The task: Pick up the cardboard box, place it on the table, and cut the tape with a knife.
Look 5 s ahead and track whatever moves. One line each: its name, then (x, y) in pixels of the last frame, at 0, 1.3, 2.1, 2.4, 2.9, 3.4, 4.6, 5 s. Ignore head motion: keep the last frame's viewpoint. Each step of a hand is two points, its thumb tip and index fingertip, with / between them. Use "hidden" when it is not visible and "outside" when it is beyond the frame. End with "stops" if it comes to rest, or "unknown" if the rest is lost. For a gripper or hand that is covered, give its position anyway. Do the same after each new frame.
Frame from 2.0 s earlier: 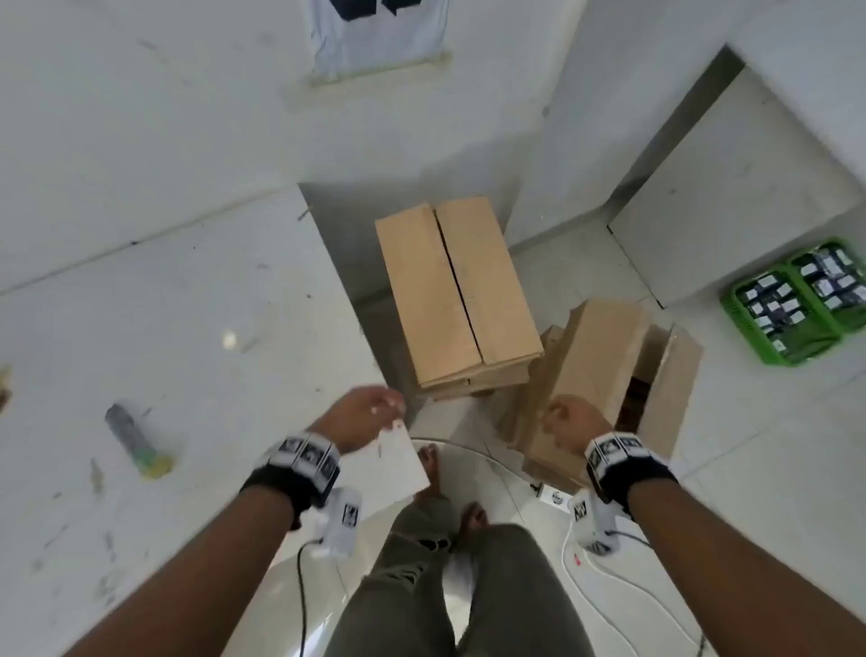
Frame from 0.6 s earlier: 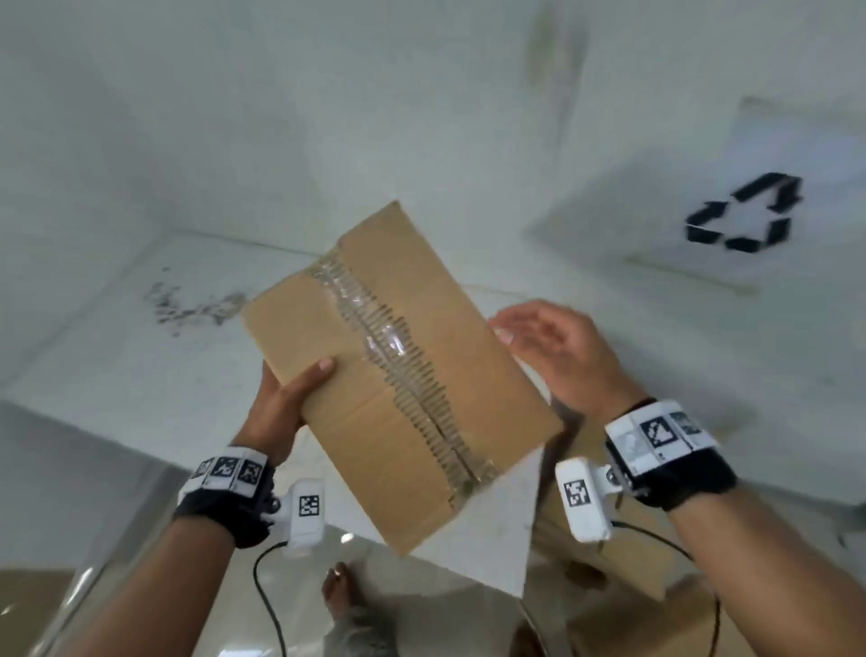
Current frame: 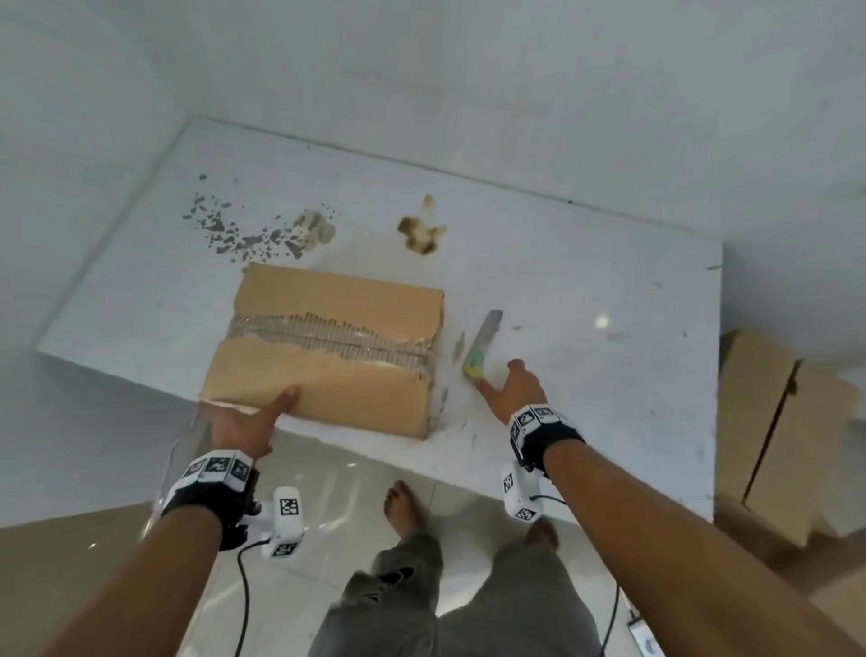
cardboard box with torn taped seam: (329, 348) (466, 327) (463, 322) (464, 324) (459, 323) (465, 323) stops
green and yellow utility knife: (482, 344) (465, 312) (411, 311) (470, 325) (550, 340) (589, 350) (592, 377) (587, 371)
left hand: (303, 385)/(235, 400) (393, 327)/(380, 288) (391, 331)/(373, 281) (389, 333)/(373, 286) (464, 340)/(455, 326) (532, 345)/(488, 337) (516, 339)/(522, 301) (519, 334)/(521, 301)
right hand: (473, 379)/(509, 367) (486, 308)/(464, 289) (423, 296)/(413, 299) (482, 307)/(470, 312) (570, 331)/(562, 332) (611, 347)/(599, 332) (614, 383)/(612, 381) (606, 370)/(602, 369)

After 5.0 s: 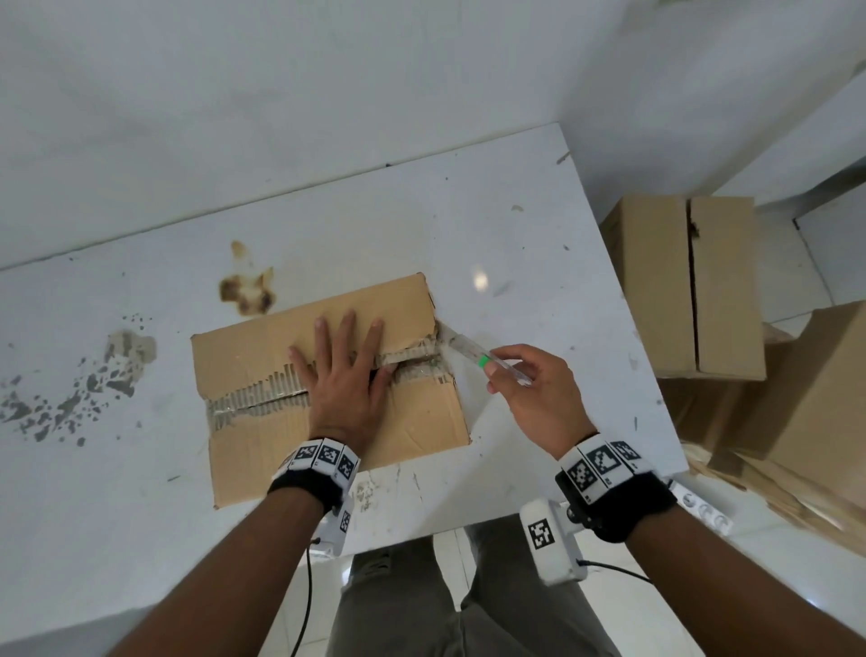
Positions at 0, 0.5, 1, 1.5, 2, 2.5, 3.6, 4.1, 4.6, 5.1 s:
cardboard box with torn taped seam: (329, 386) (328, 384) (323, 399) (304, 440) (290, 448) (292, 444) (224, 437) (226, 438) (207, 441) (204, 440)
green and yellow utility knife: (482, 358) (511, 356) (271, 313) (354, 422) (314, 364) (380, 259) (370, 383) (397, 384) (380, 392) (376, 394)
left hand: (391, 363)/(377, 323) (392, 365)/(378, 321) (266, 484)/(223, 516) (307, 422)/(219, 344) (320, 401)/(228, 356) (304, 414)/(235, 352) (284, 402)/(247, 370) (347, 415)/(306, 401) (282, 400)/(276, 412) (275, 400)/(271, 410)
right hand: (491, 361)/(487, 361) (522, 363)/(522, 360) (300, 313)/(306, 306) (389, 435)/(385, 429) (324, 357)/(339, 339) (389, 259)/(411, 256) (393, 366)/(420, 386) (414, 386)/(410, 382) (393, 398)/(395, 381) (388, 401)/(382, 375)

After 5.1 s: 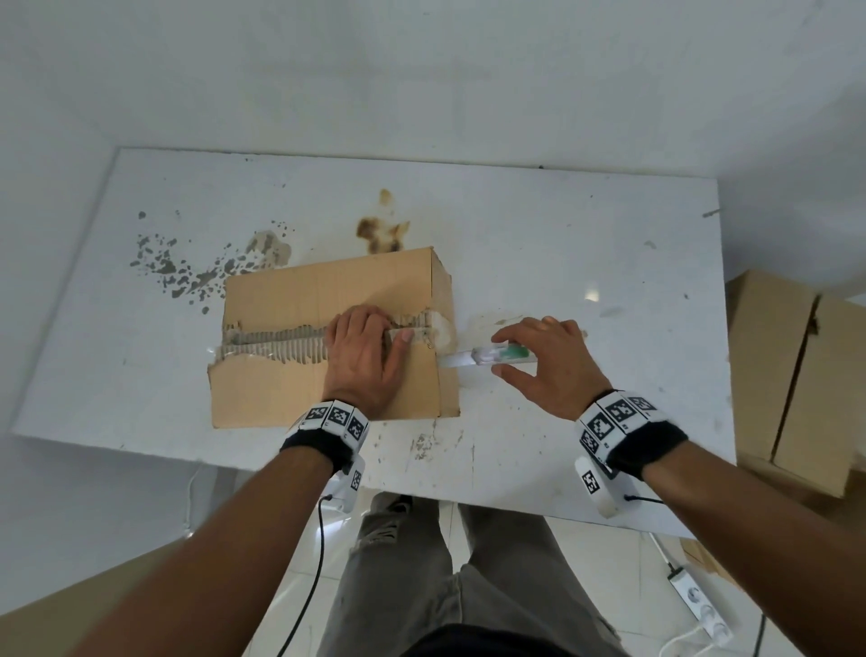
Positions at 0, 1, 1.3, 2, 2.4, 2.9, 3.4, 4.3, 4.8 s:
cardboard box with torn taped seam: (333, 340) (329, 324) (329, 322) (341, 311) (349, 290) (375, 237) (349, 239) (303, 254) (303, 256)
green and yellow utility knife: (494, 355) (462, 332) (491, 338) (528, 340) (519, 337) stops
left hand: (401, 329)/(388, 338) (363, 304)/(366, 313) (425, 356)/(385, 307) (369, 417)/(346, 353) (353, 360)/(338, 343) (333, 206)/(334, 219) (320, 321)/(303, 296) (305, 311)/(235, 249) (286, 315)/(274, 285)
right hand: (495, 367)/(496, 343) (467, 342)/(468, 320) (492, 346)/(497, 330) (522, 371)/(529, 326) (484, 374)/(494, 351) (405, 270)/(436, 273) (437, 220)/(441, 202) (338, 349)/(356, 274) (317, 361)/(320, 276)

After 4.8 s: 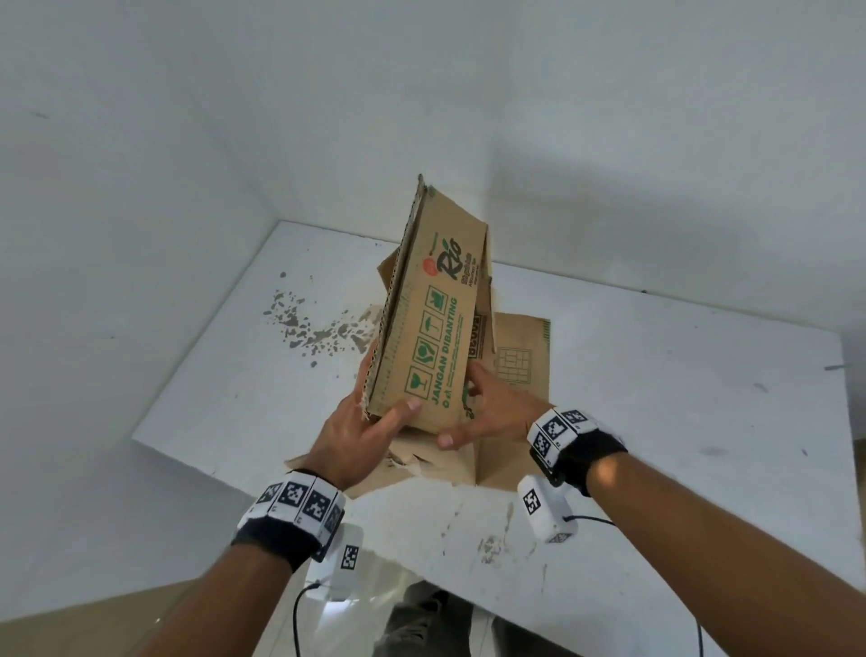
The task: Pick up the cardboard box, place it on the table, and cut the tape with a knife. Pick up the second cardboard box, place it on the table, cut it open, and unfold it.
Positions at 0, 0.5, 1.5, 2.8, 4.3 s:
cardboard box with torn taped seam: (436, 345) (450, 360) (449, 392) (251, 339) (261, 352)
left hand: (417, 397)/(402, 364) (462, 390)/(410, 321) (405, 414)/(362, 405) (255, 423)/(247, 388) (337, 569)/(325, 564)
right hand: (433, 444)/(440, 363) (501, 449)/(529, 467) (483, 365)/(537, 346) (271, 316)/(285, 274) outside

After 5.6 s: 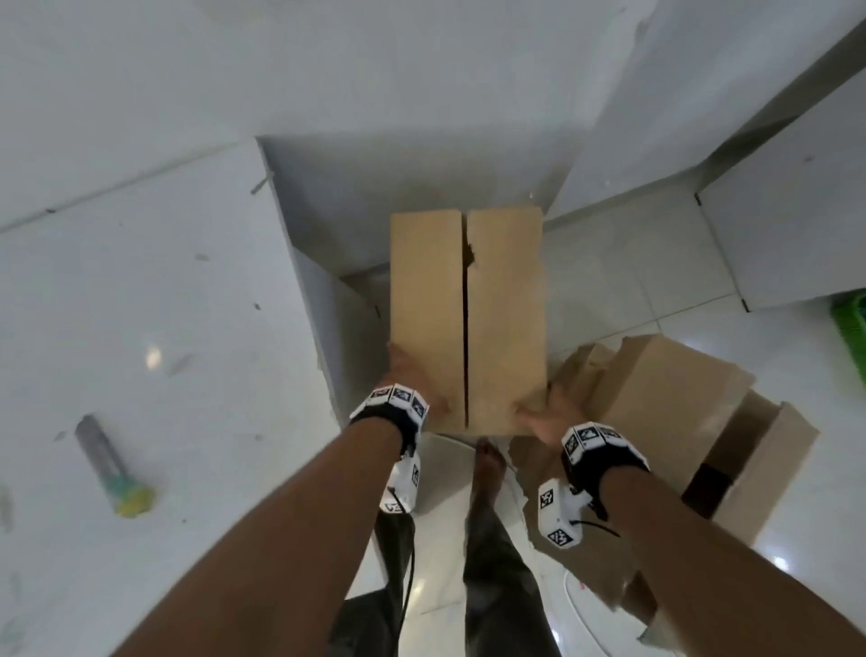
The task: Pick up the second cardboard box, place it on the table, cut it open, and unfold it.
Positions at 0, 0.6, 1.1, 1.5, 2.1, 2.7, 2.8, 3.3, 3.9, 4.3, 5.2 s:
cardboard box with smooth taped seam: (467, 320) (379, 200) outside outside outside outside outside outside outside outside outside
green and yellow utility knife: (112, 467) (112, 467) (112, 467) (112, 467) (75, 415) outside outside outside outside outside (67, 561)
left hand: (448, 400)/(392, 345) (383, 443)/(252, 206) outside outside outside outside outside outside outside outside outside
right hand: (515, 408)/(542, 387) (448, 127)/outside unknown

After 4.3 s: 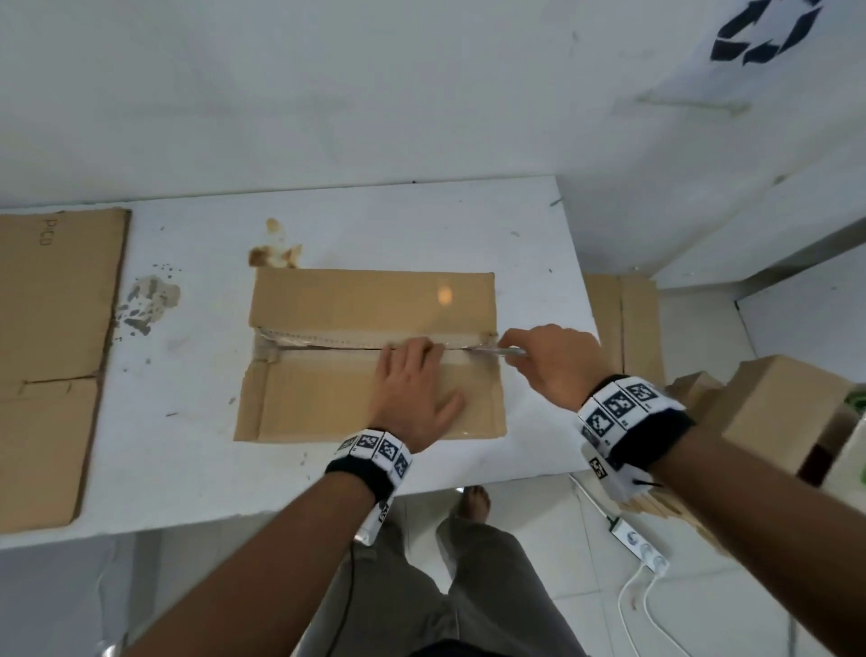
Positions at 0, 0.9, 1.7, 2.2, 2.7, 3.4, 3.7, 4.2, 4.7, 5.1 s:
cardboard box with smooth taped seam: (374, 355) (395, 352) (392, 352) (390, 354) (386, 362) (374, 401) (361, 410) (385, 389) (373, 397) (381, 395)
green and yellow utility knife: (503, 351) (534, 360) (540, 357) (526, 410) (446, 261) (479, 330) (408, 333) (471, 289) (494, 308) (499, 296)
left hand: (460, 389)/(435, 354) (468, 350)/(432, 358) (459, 355)/(445, 321) (463, 348)/(445, 321) (353, 420)/(294, 438) (387, 407)/(326, 336) (364, 402)/(332, 348) (339, 381)/(354, 325) (342, 400)/(350, 348) (353, 390)/(349, 353)
right hand: (511, 350)/(507, 349) (547, 358)/(546, 367) (551, 366)/(548, 373) (541, 405)/(541, 410) (469, 277)/(470, 280) (482, 339)/(479, 329) (410, 335)/(413, 326) (479, 296)/(486, 285) (505, 308)/(515, 334) (511, 293)/(510, 329)

